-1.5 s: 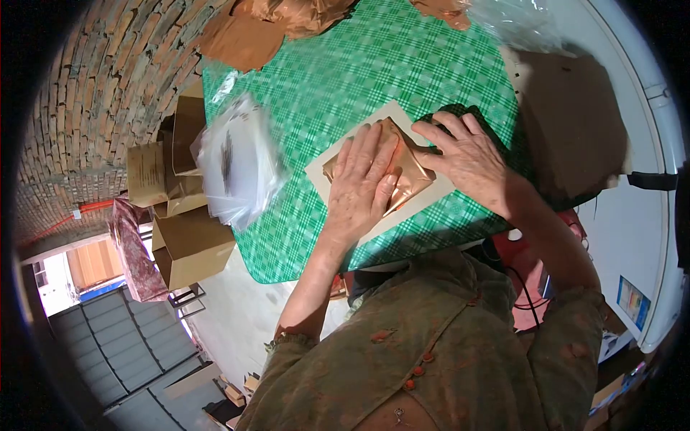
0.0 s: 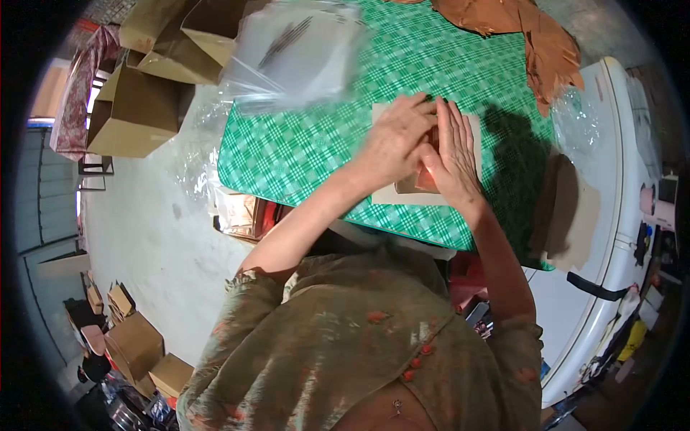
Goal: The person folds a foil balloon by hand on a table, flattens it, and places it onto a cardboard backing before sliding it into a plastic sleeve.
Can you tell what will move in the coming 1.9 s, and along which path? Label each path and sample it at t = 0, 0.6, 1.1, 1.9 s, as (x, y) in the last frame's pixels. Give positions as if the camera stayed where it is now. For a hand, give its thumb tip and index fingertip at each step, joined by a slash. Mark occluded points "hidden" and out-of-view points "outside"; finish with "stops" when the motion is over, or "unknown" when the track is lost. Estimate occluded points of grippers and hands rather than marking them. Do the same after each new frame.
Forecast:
folded copper foil balloon: (425, 157) (416, 153) (412, 154) (410, 154)
left hand: (420, 142)/(439, 119) (376, 160)/(390, 129) (381, 167)/(390, 133) (379, 186)/(391, 155)
right hand: (418, 148)/(437, 100) (401, 156)/(409, 113) stops

